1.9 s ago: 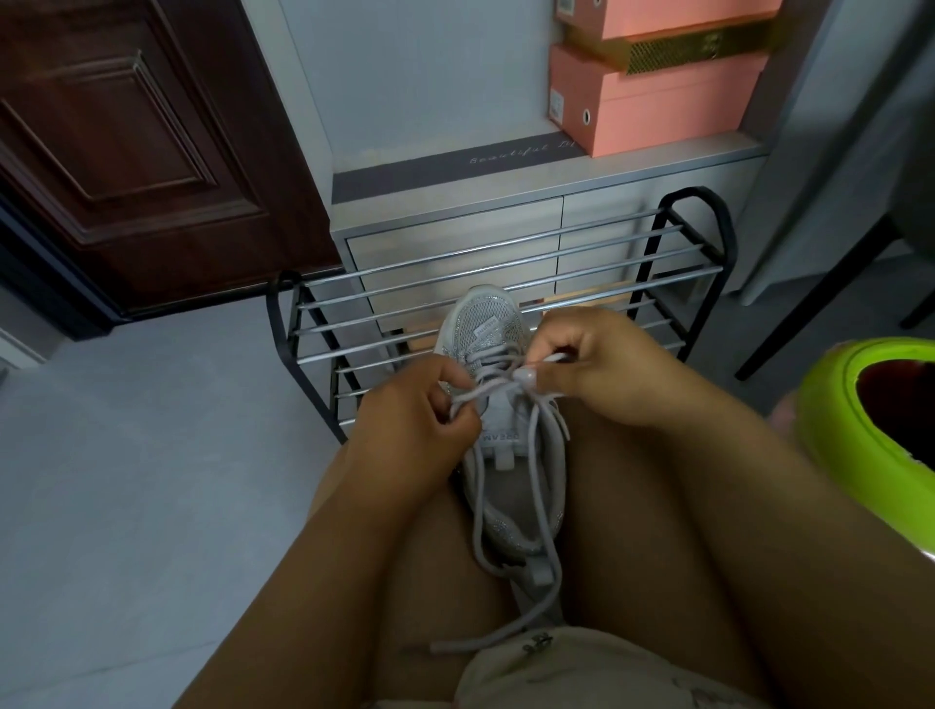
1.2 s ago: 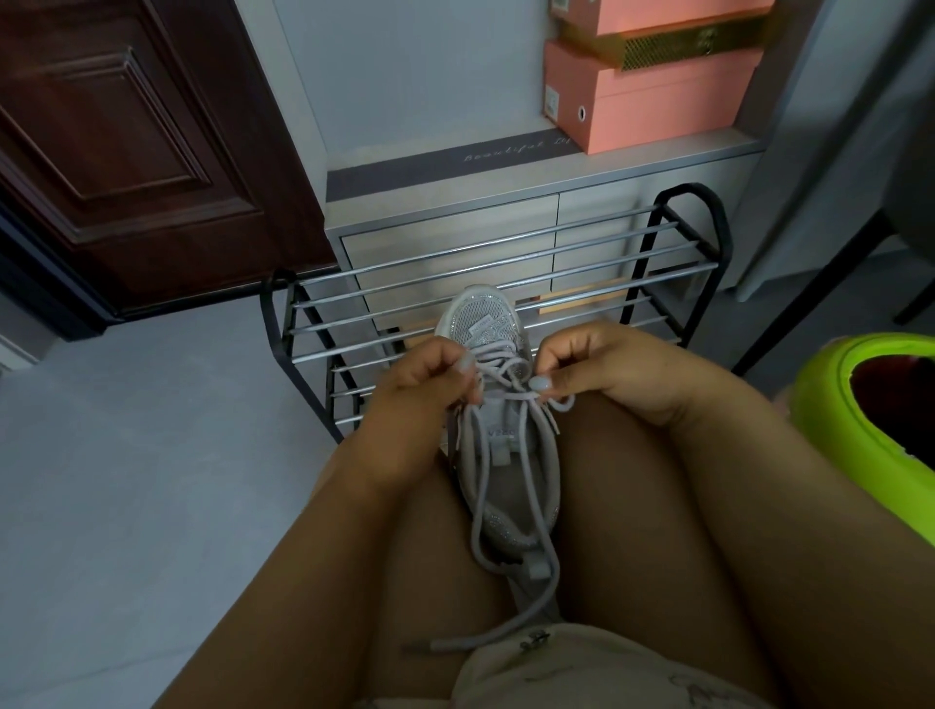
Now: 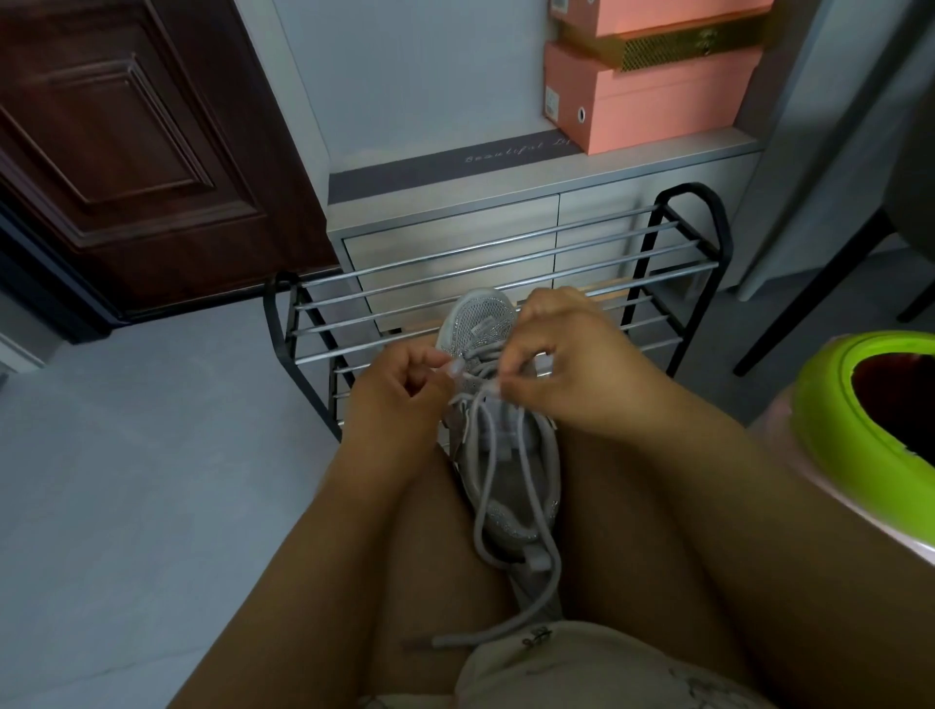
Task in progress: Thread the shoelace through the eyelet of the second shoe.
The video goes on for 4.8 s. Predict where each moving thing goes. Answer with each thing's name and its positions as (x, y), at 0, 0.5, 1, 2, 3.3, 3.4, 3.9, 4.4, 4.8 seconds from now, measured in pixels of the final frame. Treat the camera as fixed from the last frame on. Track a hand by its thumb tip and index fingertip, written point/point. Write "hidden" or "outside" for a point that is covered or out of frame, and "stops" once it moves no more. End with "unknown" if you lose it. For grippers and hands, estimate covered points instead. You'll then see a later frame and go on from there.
grey shoelace: (494, 401) (498, 410) (505, 416) (518, 410) (522, 415) (516, 414) (509, 409) stops
left hand: (456, 358)/(453, 358) (488, 409)/(497, 387) (471, 412)/(482, 363) (527, 402)/(517, 399) (523, 402)/(508, 427) (509, 407)/(506, 427) (503, 392)/(474, 395) (461, 413)/(447, 420) (465, 418)/(444, 428)
right hand: (485, 384)/(500, 379) (506, 421)/(499, 414) (532, 470)/(531, 460) (533, 412)/(524, 362) (541, 416)/(518, 358) (545, 414)/(526, 359) (533, 414)/(521, 378) (549, 421)/(533, 398) (528, 434)/(485, 344)

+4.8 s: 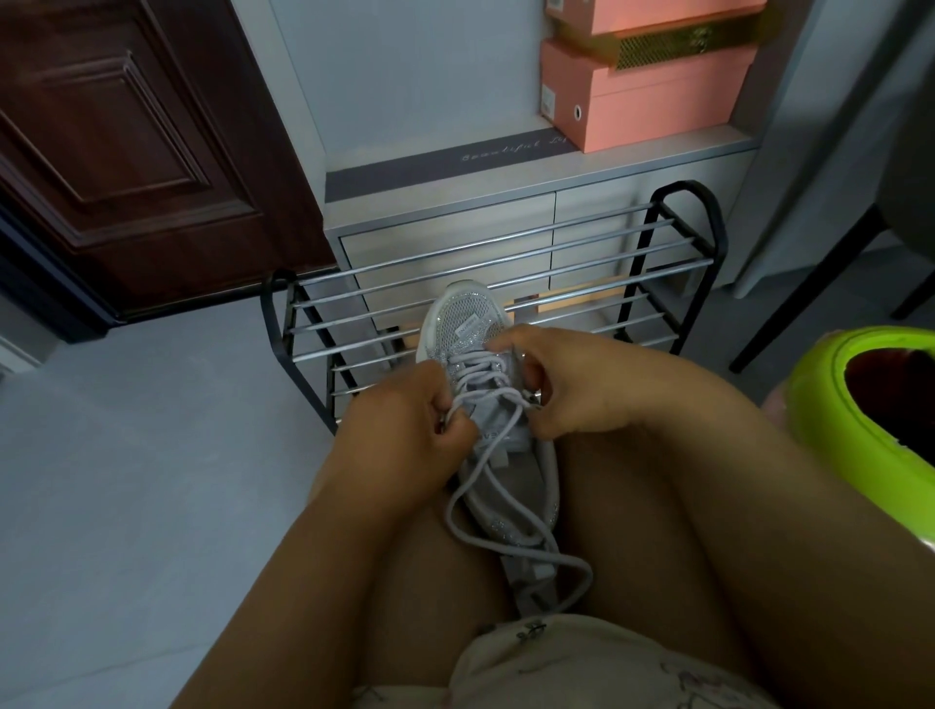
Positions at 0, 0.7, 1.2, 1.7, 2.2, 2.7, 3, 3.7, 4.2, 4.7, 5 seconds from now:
grey shoelace: (500, 405) (497, 397) (478, 410) (486, 419) (518, 365) (491, 382) (491, 422) (502, 418) (489, 405) (488, 407) (492, 416)
left hand: (461, 413)/(440, 423) (468, 388)/(449, 409) (475, 383)/(456, 405) (467, 381)/(452, 404) (497, 398)/(498, 407) (481, 427)/(472, 437) (478, 456)/(498, 443) (513, 456)/(508, 465) (479, 404)/(450, 414) (494, 414)/(463, 394) (490, 413)/(460, 396)
right hand: (524, 428)/(481, 339) (530, 402)/(503, 352) (463, 446)/(476, 444) (489, 435)/(497, 434) (545, 357)/(564, 373) (503, 365)/(497, 359) (503, 446)/(501, 435) (555, 468)/(541, 452) (513, 465)/(482, 469) (507, 467)/(509, 475) (532, 465)/(505, 469)

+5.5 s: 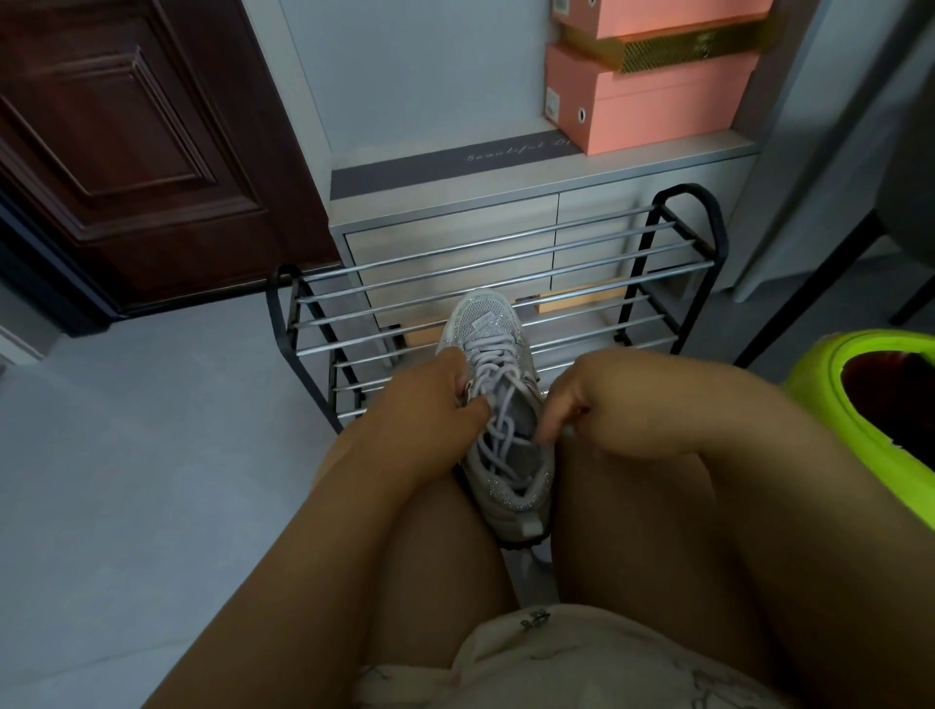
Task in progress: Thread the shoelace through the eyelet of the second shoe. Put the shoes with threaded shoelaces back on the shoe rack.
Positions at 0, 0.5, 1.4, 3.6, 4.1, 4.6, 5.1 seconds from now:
grey sparkly sneaker: (498, 420) (497, 418) (497, 433) (484, 486) (484, 491) stops
grey sparkly sneaker: hidden hidden (563, 548) (544, 491) (544, 494) stops
grey shoelace: (498, 409) (496, 406) (489, 396) (483, 483) (484, 488) (483, 492) (490, 493)
left hand: (488, 394)/(462, 393) (486, 381)/(464, 395) (457, 377)/(443, 396) (460, 483)/(459, 493) (460, 475)/(455, 494) (462, 462)/(480, 481) (470, 461)/(464, 487)
right hand: (564, 425)/(520, 442) (497, 384)/(513, 353) (517, 365)/(518, 369) (539, 457)/(549, 458) (544, 461)/(555, 463) (545, 451)/(541, 471) (545, 443)/(543, 477)

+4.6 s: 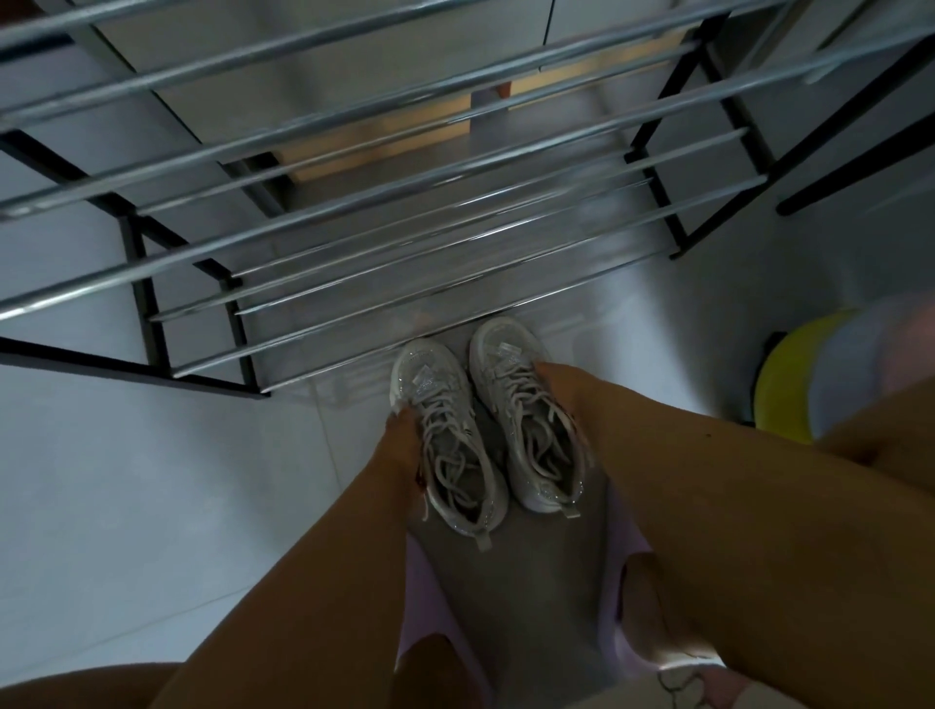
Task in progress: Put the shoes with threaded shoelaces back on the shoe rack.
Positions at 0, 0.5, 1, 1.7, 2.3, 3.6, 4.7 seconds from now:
grey sparkly sneaker: (449, 437) (450, 435) (452, 433) (455, 439) (418, 482) (233, 14) (282, 71)
grey sparkly sneaker: (530, 417) (525, 419) (526, 419) (537, 422) (539, 444) outside (477, 3)
grey shoelace: (446, 431) (454, 427) (462, 426) (465, 427) (423, 453) outside outside
left hand: (411, 397)/(438, 410) (422, 393)/(416, 414) (455, 394)/(399, 408) (456, 398)/(390, 404) (393, 439)/(353, 424) outside outside
right hand: (530, 370)/(523, 390) (531, 356)/(524, 392) (511, 365)/(559, 385) (529, 363)/(571, 383) (548, 352)/(556, 365) outside outside

